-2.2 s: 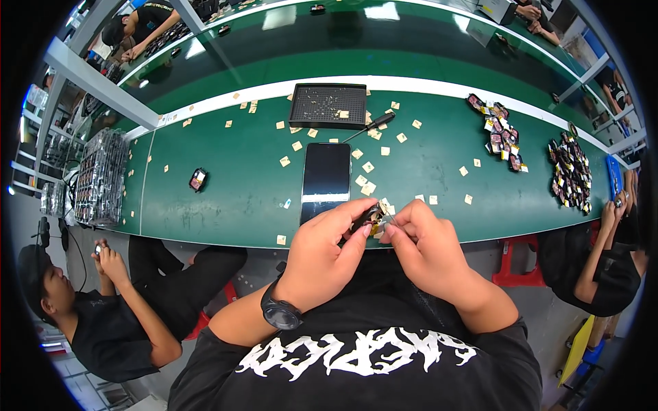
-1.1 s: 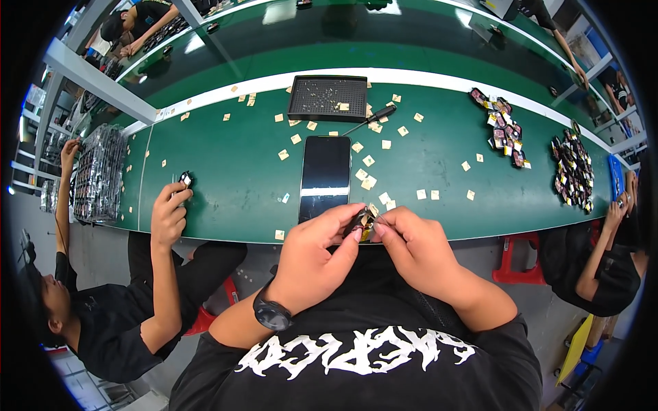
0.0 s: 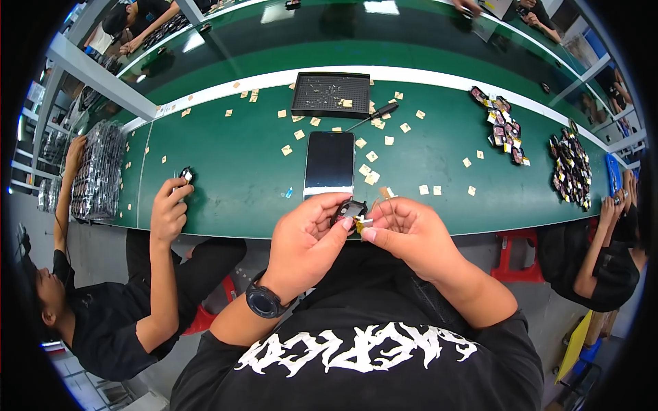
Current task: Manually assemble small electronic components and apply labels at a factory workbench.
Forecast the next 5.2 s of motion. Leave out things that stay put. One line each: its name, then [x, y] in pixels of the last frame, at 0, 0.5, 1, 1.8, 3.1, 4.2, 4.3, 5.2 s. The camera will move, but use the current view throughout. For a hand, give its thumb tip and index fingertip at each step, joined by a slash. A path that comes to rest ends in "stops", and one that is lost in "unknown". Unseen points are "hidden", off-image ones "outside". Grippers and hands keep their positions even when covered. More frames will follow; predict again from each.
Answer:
black watch casing with circuit board and battery: [352, 214] [356, 217] [359, 220] [360, 224] [245, 193] [249, 177] [248, 178] [295, 201]
metal tweezers: [394, 214] [407, 217] [398, 231] hidden hidden hidden hidden hidden
left hand: [346, 222]/[347, 194] [351, 223]/[355, 198] [358, 227]/[365, 208] [360, 238]/[364, 207] [251, 199]/[247, 180] [251, 183]/[245, 165] [251, 182]/[246, 164] [290, 214]/[297, 181]
right hand: [370, 231]/[369, 219] [374, 227]/[375, 222] [372, 231]/[373, 223] [368, 225]/[371, 223] [477, 183]/[483, 170] [488, 180]/[486, 169] [487, 182]/[484, 171] [421, 245]/[427, 237]

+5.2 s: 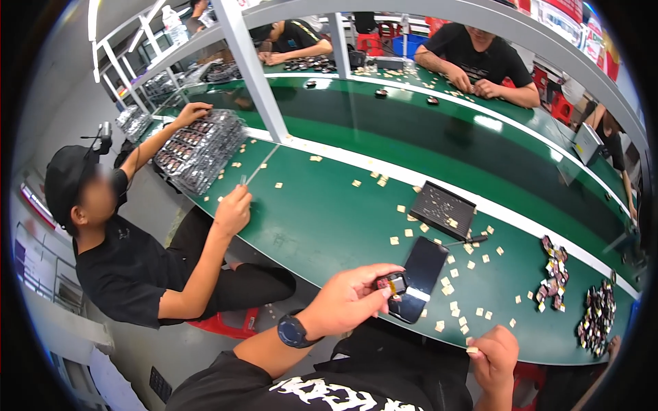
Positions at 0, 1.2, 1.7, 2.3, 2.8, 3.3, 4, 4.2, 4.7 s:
black watch casing with circuit board and battery: [392, 284] [423, 325] [430, 333] [431, 333] [430, 336] [430, 334] [430, 333] [429, 334] [419, 328]
metal tweezers: hidden [434, 347] [427, 350] [428, 349] [421, 355] [418, 353] [422, 353] [421, 352] [418, 348]
left hand: [385, 292]/[399, 270] [396, 335]/[427, 310] [397, 341]/[435, 319] [400, 339]/[436, 317] [405, 341]/[433, 321] [406, 346]/[433, 325] [400, 340]/[431, 321] [396, 342]/[428, 323] [395, 335]/[418, 316]
right hand: [464, 350]/[470, 345] [445, 353]/[448, 342] [439, 356]/[441, 347] [438, 356]/[442, 349] [432, 363]/[435, 355] [431, 362]/[434, 354] [434, 362]/[438, 353] [432, 362]/[436, 353] [433, 362]/[435, 347]

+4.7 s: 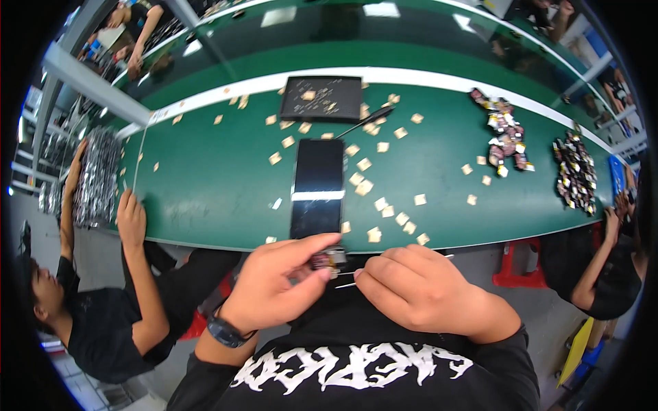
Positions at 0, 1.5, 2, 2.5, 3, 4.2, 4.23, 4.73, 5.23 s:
black watch casing with circuit board and battery: [328, 261] [170, 180] [170, 180] hidden hidden hidden hidden hidden hidden
black watch casing with circuit board and battery: hidden [357, 258] [333, 229] [351, 235] [345, 235] [348, 245] [350, 247] [352, 247] [356, 255]
metal tweezers: [351, 279] [407, 295] [399, 280] [391, 264] [393, 264] [401, 233] [401, 234] [399, 250] hidden
left hand: [317, 271]/[334, 239] [344, 255]/[362, 234] [335, 238]/[326, 221] [336, 243]/[335, 227] [326, 232]/[328, 221] [342, 249]/[344, 233] [343, 250]/[344, 235] [351, 254]/[348, 242] [355, 267]/[347, 252]
right hand: [381, 289]/[371, 272] [401, 280]/[394, 269] [403, 260]/[391, 241] [375, 259]/[387, 253] [370, 256]/[385, 251] [386, 241]/[387, 218] [381, 243]/[383, 224] [371, 260]/[376, 258] [367, 256]/[373, 242]

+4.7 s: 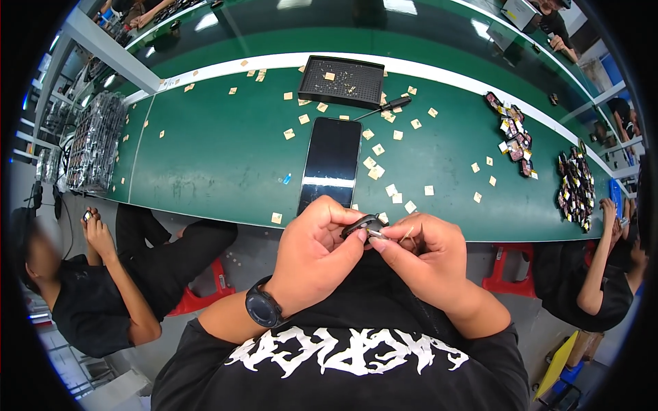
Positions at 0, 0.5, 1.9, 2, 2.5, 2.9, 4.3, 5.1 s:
black watch casing with circuit board and battery: [364, 228] [387, 234] [363, 244] [358, 242] [343, 237] [318, 220] [155, 142] [149, 135]
black watch casing with circuit board and battery: hidden hidden hidden hidden hidden hidden [507, 160] [359, 187]
metal tweezers: [409, 236] hidden [398, 285] [396, 281] [395, 269] [391, 239] hidden [410, 220]
left hand: [362, 235]/[361, 223] [364, 249]/[359, 233] [347, 259]/[373, 214] [346, 256]/[374, 214] [352, 246]/[364, 204] [338, 214]/[348, 190] [170, 146]/[161, 144] [352, 191]/[368, 168]
right hand: [381, 244]/[387, 241] [377, 239]/[384, 225] [388, 261]/[371, 238] [382, 257]/[367, 235] [381, 255]/[369, 232] [380, 237]/[373, 213] [514, 172]/[514, 164] [406, 222]/[401, 202]

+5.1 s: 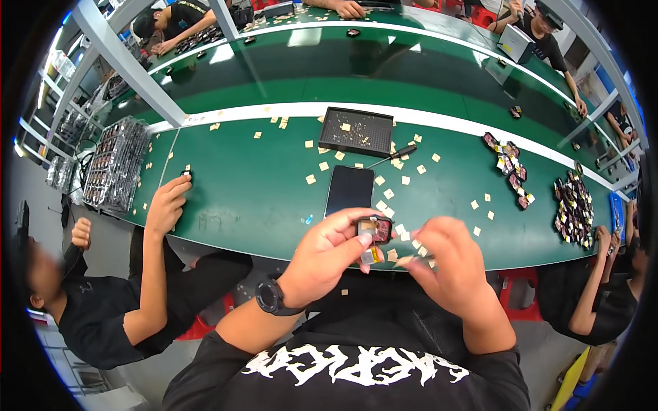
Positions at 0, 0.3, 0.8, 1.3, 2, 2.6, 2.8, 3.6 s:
black watch casing with circuit board and battery: [374, 231] [369, 240] [360, 245] [363, 244] [374, 266] [371, 262] [370, 264] [382, 261]
metal tweezers: [417, 258] [406, 262] [410, 240] [392, 253] [400, 267] [402, 267] [402, 270] hidden
left hand: [368, 234]/[381, 215] [369, 245]/[373, 218] [366, 251]/[361, 235] [370, 254]/[365, 233] [379, 276]/[383, 259] [374, 272]/[375, 253] [373, 276]/[375, 255] [378, 271]/[385, 261]
right hand: [414, 259]/[410, 243] [407, 266]/[404, 255] [404, 245]/[409, 259] [397, 264]/[403, 256] [391, 269]/[403, 265] [393, 267]/[404, 264] [390, 271]/[402, 268] [394, 255]/[396, 255]

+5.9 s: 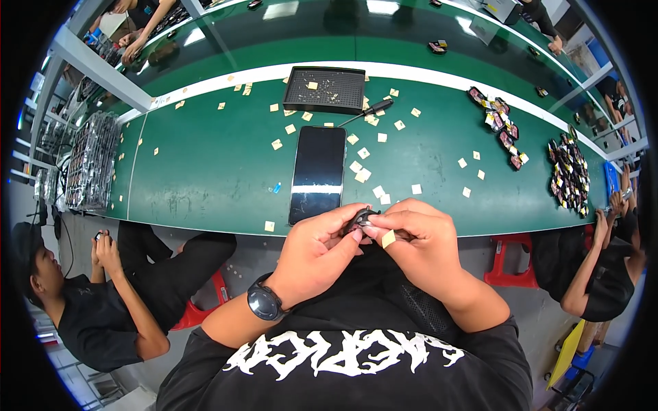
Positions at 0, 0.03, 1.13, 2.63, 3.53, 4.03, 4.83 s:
black watch casing with circuit board and battery: [361, 221] [361, 221] [347, 226] [346, 236] [305, 229] [313, 229] [176, 174]
metal tweezers: [403, 235] [403, 235] [395, 247] hidden hidden hidden hidden
left hand: [358, 234]/[367, 209] [358, 234]/[367, 208] [345, 236]/[354, 205] [346, 249]/[357, 220] [288, 251]/[306, 196] [297, 252]/[320, 200] [176, 169]/[159, 166]
right hand: [377, 233]/[372, 222] [377, 233]/[371, 222] [373, 234]/[372, 225] [389, 257]/[355, 240] [485, 147]/[489, 133] [468, 159]/[469, 149] [378, 45]/[357, 31]

